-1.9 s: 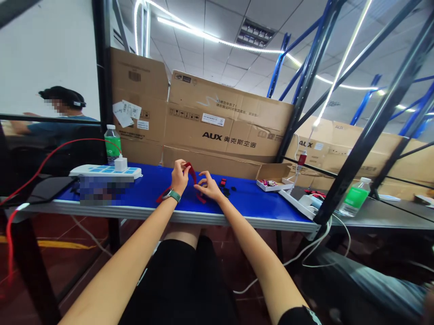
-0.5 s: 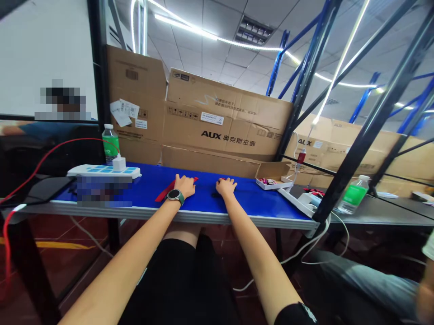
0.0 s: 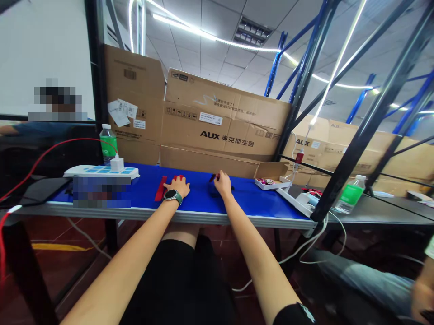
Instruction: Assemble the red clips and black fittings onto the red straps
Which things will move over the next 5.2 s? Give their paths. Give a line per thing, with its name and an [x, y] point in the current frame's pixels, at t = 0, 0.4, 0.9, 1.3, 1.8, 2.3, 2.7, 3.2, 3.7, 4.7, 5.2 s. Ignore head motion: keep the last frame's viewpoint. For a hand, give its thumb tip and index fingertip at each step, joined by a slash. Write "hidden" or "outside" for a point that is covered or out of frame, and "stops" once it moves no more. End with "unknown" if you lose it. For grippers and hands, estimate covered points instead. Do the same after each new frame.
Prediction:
red strap: [216, 177] [204, 179] [203, 178] [208, 178] [197, 177] [197, 174] [183, 168] [191, 183] [189, 183] [182, 182] [182, 182]
left hand: [188, 183]/[186, 180] [201, 185]/[204, 176] [199, 181]/[203, 176] [199, 181]/[201, 176] [196, 180]/[199, 177] [191, 173]/[191, 173] [179, 164]/[177, 163] [188, 174]/[188, 174] [188, 183]/[185, 181] [201, 186]/[204, 181] [202, 191]/[203, 192]
right hand: [218, 178]/[217, 176] [208, 177]/[207, 177] [208, 176]/[207, 179] [216, 175]/[214, 170] [196, 187]/[198, 180] [204, 184]/[204, 179] [213, 186]/[213, 177] [198, 191]/[189, 188] [207, 185]/[212, 180] [210, 180]/[210, 174] [203, 185]/[199, 186]

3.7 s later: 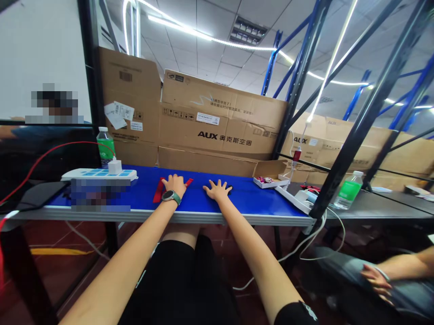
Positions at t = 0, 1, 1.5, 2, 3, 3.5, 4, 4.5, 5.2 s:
red strap: [187, 183] [180, 183] [180, 183] [172, 184] [200, 184] [201, 186] [203, 186] stops
left hand: [186, 184]/[183, 182] [199, 186]/[202, 181] [200, 191]/[202, 193] [190, 186]/[190, 187] [201, 185]/[200, 185] [197, 189]/[199, 189] [196, 186]/[196, 188] [195, 188]/[198, 189] [198, 190]/[200, 191]
right hand: [205, 185]/[210, 180] [209, 180]/[208, 174] [201, 185]/[197, 186] [216, 185]/[214, 185] [204, 184]/[202, 184] [238, 177]/[237, 176] [223, 183]/[223, 181] [224, 184]/[220, 182] [225, 185]/[224, 183]

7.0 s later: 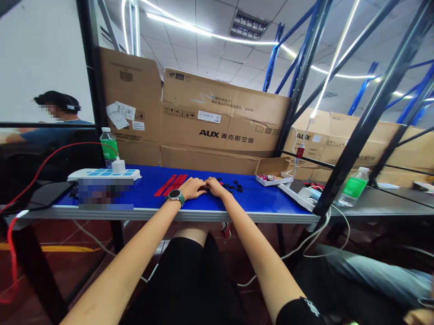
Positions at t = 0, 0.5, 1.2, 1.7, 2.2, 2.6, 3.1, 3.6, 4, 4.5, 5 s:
red strap: [207, 187] [206, 185] [203, 189] [197, 178] [200, 175] [203, 177] [204, 184] [207, 190] [206, 190] [205, 190] [200, 189]
black plastic fitting: [207, 185] [205, 186] [203, 188] [197, 178] [198, 175] [201, 177] stops
left hand: [206, 192]/[206, 190] [206, 188]/[206, 188] [206, 190]/[206, 191] [195, 179]/[200, 177] [197, 177]/[199, 176] [201, 179]/[203, 179] [200, 178]/[204, 179] [201, 178]/[206, 180] [202, 179]/[206, 181] [201, 179]/[204, 181] [200, 177]/[202, 178]
right hand: [208, 186]/[204, 188] [210, 184]/[204, 182] [216, 173]/[213, 172] [206, 176]/[206, 175] [205, 178]/[205, 177] [203, 180]/[204, 174] [205, 178]/[202, 178] [208, 174]/[209, 175] [207, 175]/[209, 175] [205, 180]/[206, 178] [205, 180]/[201, 179]

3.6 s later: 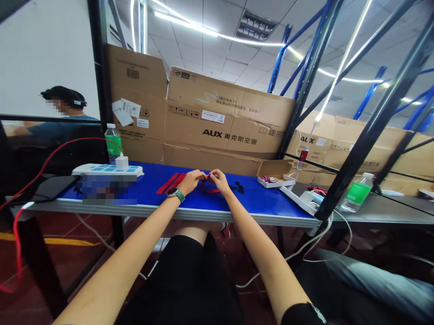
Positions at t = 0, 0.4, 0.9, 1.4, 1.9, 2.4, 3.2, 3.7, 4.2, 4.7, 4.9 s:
left hand: [203, 177]/[208, 179] [204, 178]/[208, 180] [203, 178]/[206, 180] [202, 176]/[204, 177] [202, 177]/[204, 178] [200, 179]/[202, 179] [199, 182]/[204, 182] [205, 188]/[208, 185] [209, 191]/[210, 191] stops
right hand: [210, 174]/[211, 175] [209, 175]/[211, 175] [207, 180]/[208, 178] [207, 179]/[203, 178] [206, 179]/[205, 179] [204, 178]/[203, 176] [210, 180]/[206, 180] [221, 182]/[219, 180] [222, 183]/[223, 179] [231, 184]/[229, 183] [226, 181]/[224, 178]

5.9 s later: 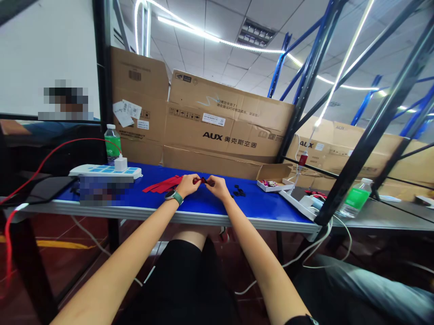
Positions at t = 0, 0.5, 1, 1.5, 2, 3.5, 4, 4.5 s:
left hand: [201, 182]/[201, 183] [202, 182]/[200, 185] [200, 182]/[200, 185] [203, 186]/[204, 184] [206, 191]/[206, 186] [198, 179]/[200, 178] stops

